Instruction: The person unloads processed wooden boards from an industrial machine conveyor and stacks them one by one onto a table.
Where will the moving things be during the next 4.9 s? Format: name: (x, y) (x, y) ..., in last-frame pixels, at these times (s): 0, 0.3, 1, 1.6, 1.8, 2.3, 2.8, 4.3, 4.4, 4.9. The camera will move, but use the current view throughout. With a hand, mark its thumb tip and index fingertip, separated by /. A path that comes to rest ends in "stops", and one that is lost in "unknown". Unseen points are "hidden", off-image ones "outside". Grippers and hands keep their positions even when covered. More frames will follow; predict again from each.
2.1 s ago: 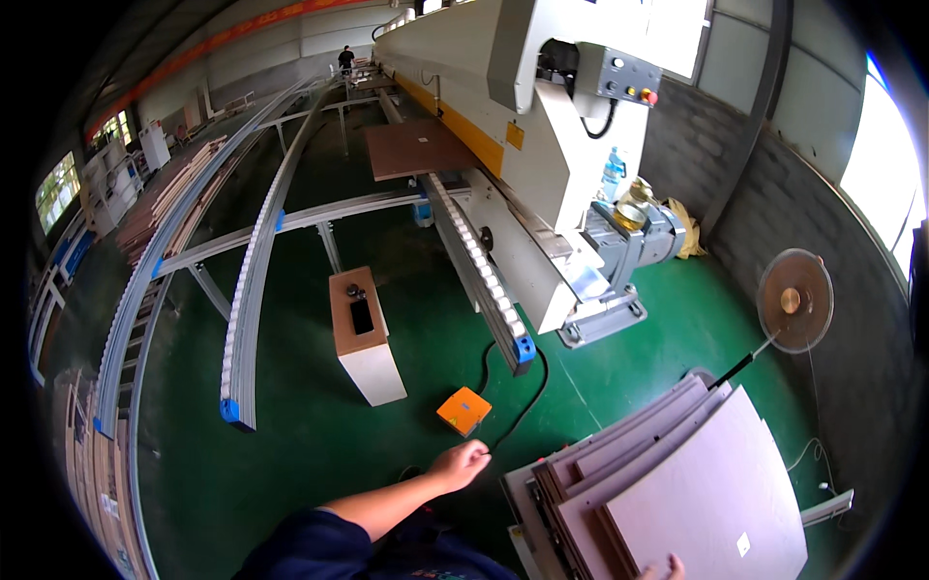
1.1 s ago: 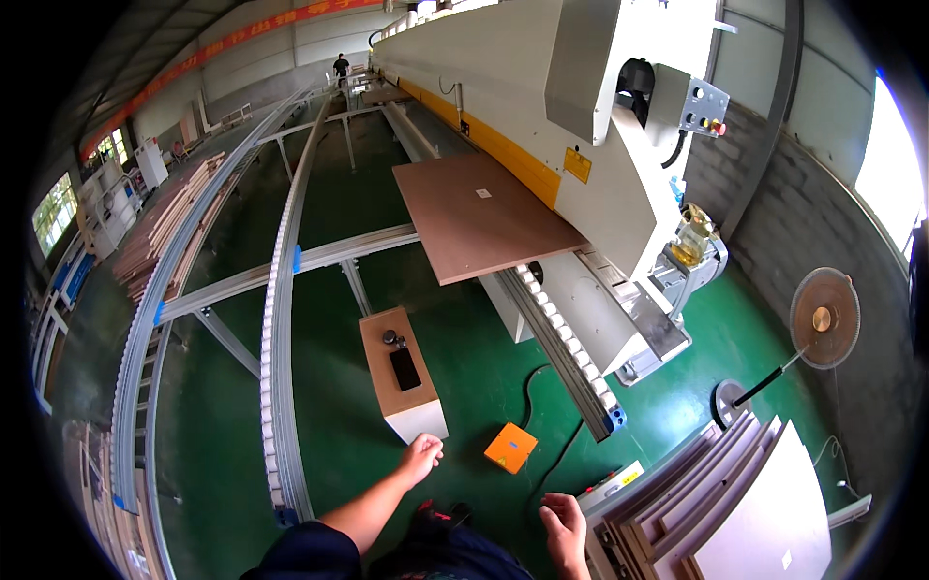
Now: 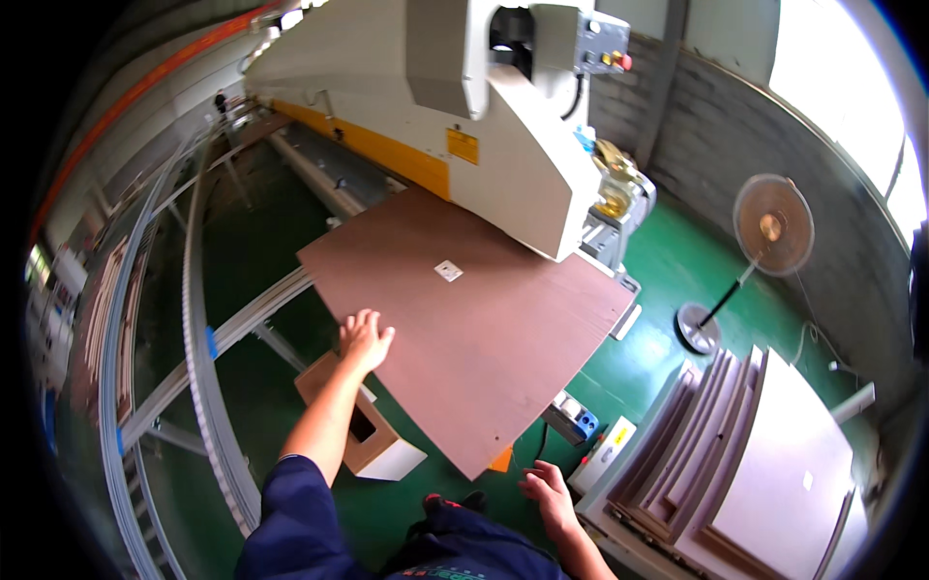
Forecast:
brown wooden board with white label: (457, 307) (512, 326) (600, 389) (705, 504) (734, 552) hidden hidden hidden hidden (846, 530)
left hand: (389, 331)/(374, 315) (367, 289)/(356, 277) (399, 280)/(382, 295) (475, 343)/(463, 353) (535, 374)/(521, 380) (791, 482)/(772, 478) (830, 510)/(816, 509) (804, 571)/(801, 566) outside/(800, 577) outside
right hand: (530, 476)/(533, 463) (543, 482)/(545, 473) (629, 547)/(618, 552) outside outside unknown

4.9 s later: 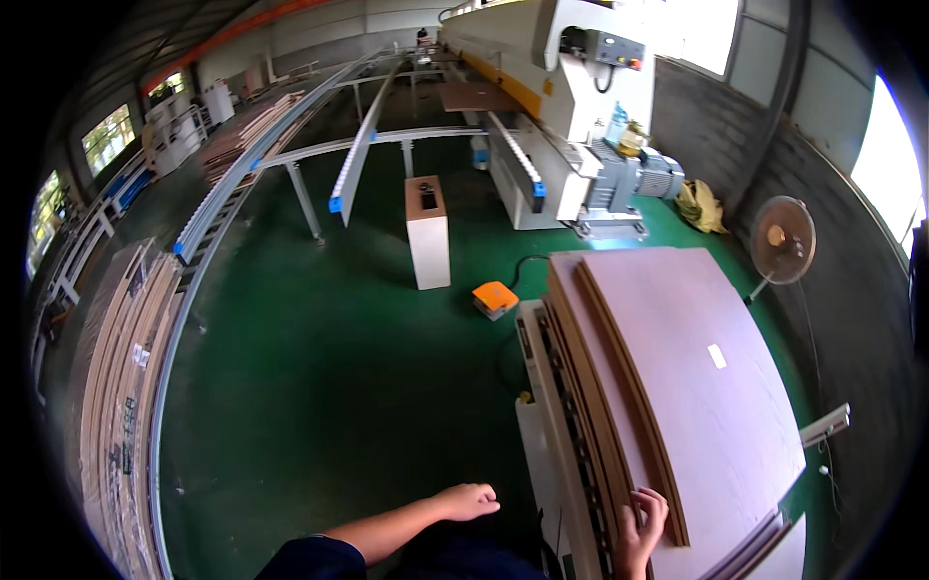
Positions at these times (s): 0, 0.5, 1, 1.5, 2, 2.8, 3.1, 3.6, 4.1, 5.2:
brown wooden board with edge groove: (476, 96) (476, 96) (476, 96) (476, 96) (497, 115) (524, 135) (531, 147) (542, 163) (551, 193) (730, 516)
left hand: (498, 506)/(491, 500) (385, 469)/(380, 474) (400, 283)/(399, 289) (426, 136)/(423, 140) (458, 129)/(452, 123) (455, 129)/(448, 124) (459, 132)/(452, 133) (470, 138)/(463, 146) (470, 147)/(464, 156) (679, 272)/(666, 285)
right hand: (625, 511)/(635, 494) (490, 321)/(490, 314) (491, 237)/(489, 236) (491, 187)/(492, 192) (484, 186)/(488, 196) (502, 226)/(498, 232) (514, 250)/(509, 258) (518, 296)/(505, 305) (514, 339)/(501, 349) outside

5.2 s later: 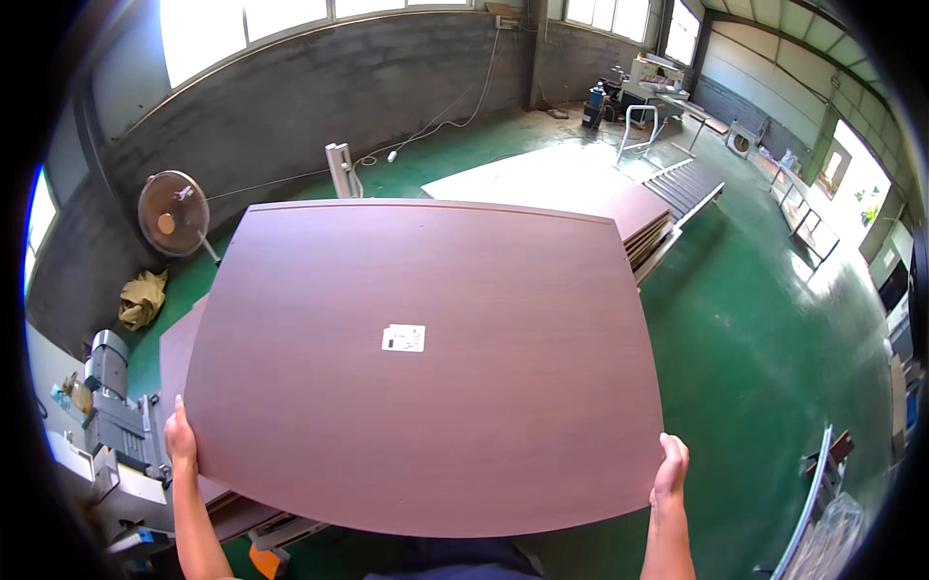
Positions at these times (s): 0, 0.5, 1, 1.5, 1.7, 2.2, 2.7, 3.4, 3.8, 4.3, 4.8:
brown wooden board with edge groove: (421, 360) (572, 225) (587, 183) (559, 196) (552, 199) (544, 207) (411, 239) stops
left hand: (176, 399)/(194, 409) (323, 285)/(322, 317) (421, 298)/(412, 337) (490, 301)/(452, 313) (485, 299)/(447, 314) (506, 316)/(479, 318) (526, 535)/(520, 541) outside outside outside unknown
right hand: (665, 438)/(662, 451) (727, 298)/(725, 308) (678, 201)/(681, 215) (647, 219)/(649, 209) (640, 214)/(643, 205) (619, 222)/(620, 208) (450, 340)/(428, 317) (284, 416)/(276, 398) outside (183, 576)/(189, 575) outside

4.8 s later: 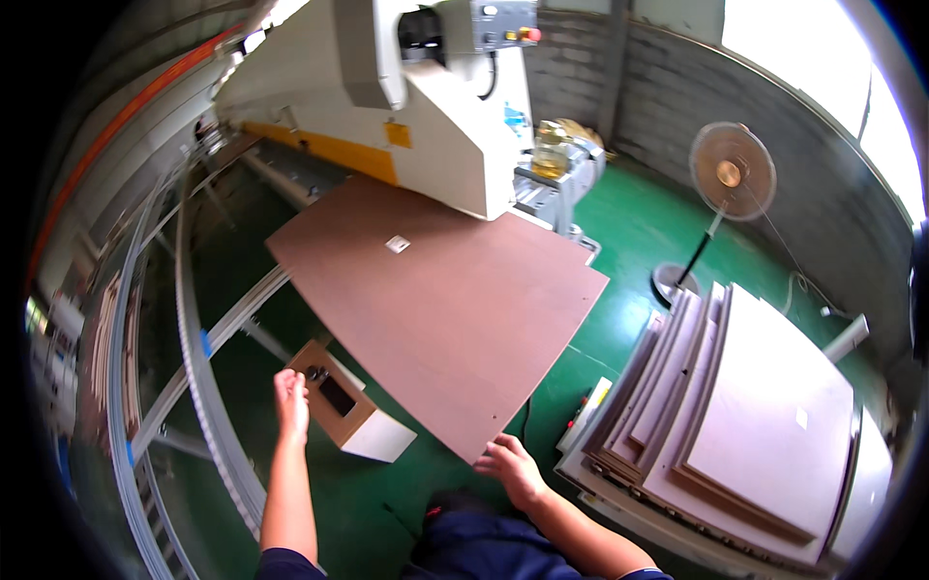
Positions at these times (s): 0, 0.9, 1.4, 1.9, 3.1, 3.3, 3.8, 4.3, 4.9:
long brown board with notched corner: (436, 290) (525, 348) (573, 388) (635, 424) (822, 441) (827, 432) (833, 427) (796, 408) (756, 427)
left hand: (298, 375)/(295, 372) (345, 288)/(327, 273) (362, 285)/(337, 275) (382, 309)/(360, 314) (632, 379)/(606, 369) (649, 375)/(622, 369) (670, 393)/(645, 385) (577, 476)/(566, 479) (503, 533)/(495, 536)
right hand: (491, 446)/(489, 438) (598, 549)/(613, 534) outside/(658, 576) outside (808, 543)/(809, 559) (817, 529)/(818, 546) (815, 532)/(822, 544) (787, 507)/(799, 499) (768, 475)/(780, 465)

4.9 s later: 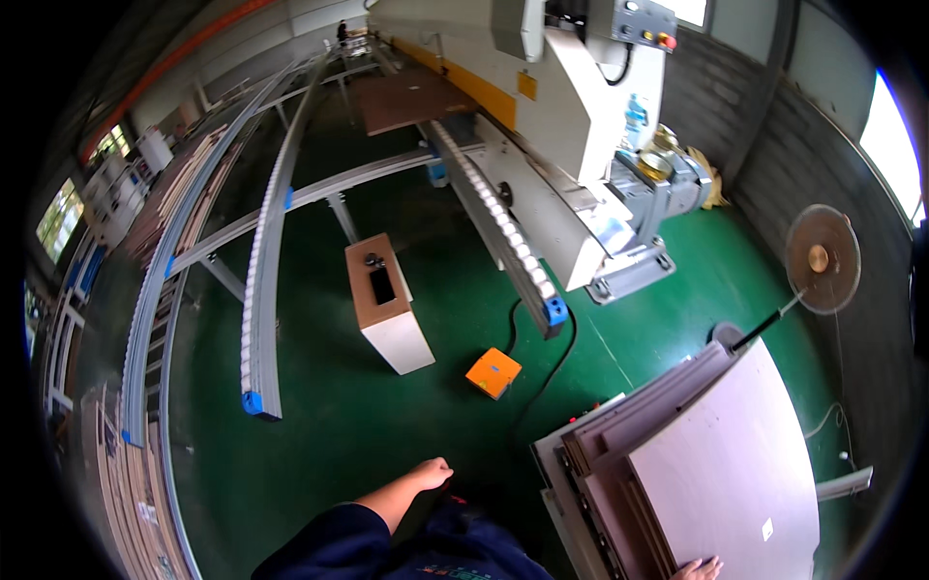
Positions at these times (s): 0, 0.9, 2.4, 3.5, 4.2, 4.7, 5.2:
long brown board with round colorful stickers: (411, 97) (411, 97) (452, 173) (555, 283) (598, 371) (597, 372) (662, 460)
left hand: (453, 472)/(445, 472) (404, 458)/(397, 469) (428, 303)/(437, 310) (382, 255)/(380, 256) (434, 201)/(421, 182) (444, 195)/(425, 192) (468, 253)/(445, 255)
right hand: (705, 562)/(720, 561) (596, 466)/(614, 452) (477, 350)/(484, 348) (522, 469)/(522, 466) outside outside outside

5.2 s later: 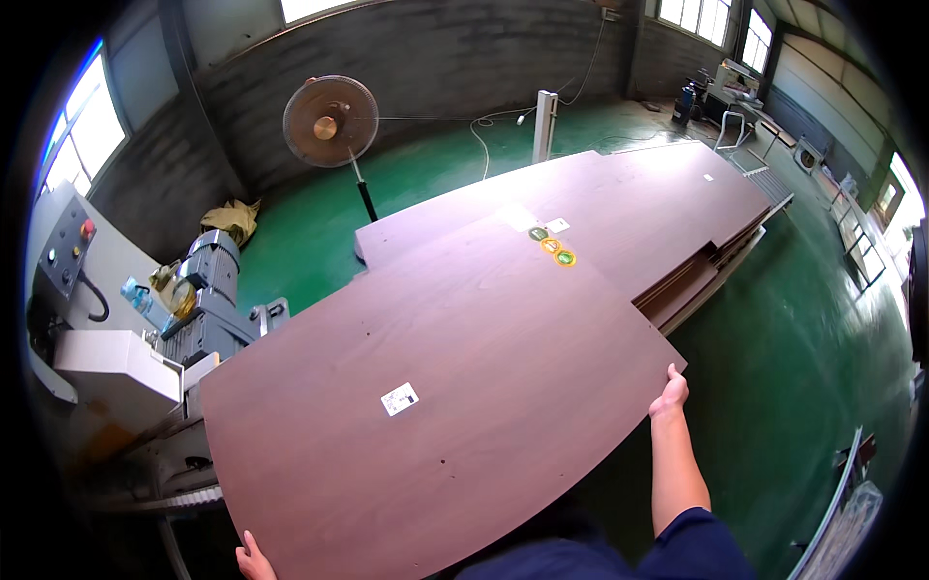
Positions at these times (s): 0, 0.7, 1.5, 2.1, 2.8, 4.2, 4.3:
long brown board with round colorful stickers: (433, 399) (544, 301) (537, 253) (505, 261) (507, 264) (504, 282) (504, 282)
left hand: (247, 536)/(253, 554) (320, 436)/(318, 456) (351, 375)/(336, 386) (395, 369)/(367, 376) (391, 363)/(397, 375) (555, 553)/(555, 557) (543, 549)/(544, 553)
right hand: (671, 362)/(659, 359) (700, 308)/(693, 309) (686, 257)/(703, 266) (693, 256)/(689, 262) (697, 251)/(688, 258) (535, 305)/(525, 287) (530, 306)/(521, 287)

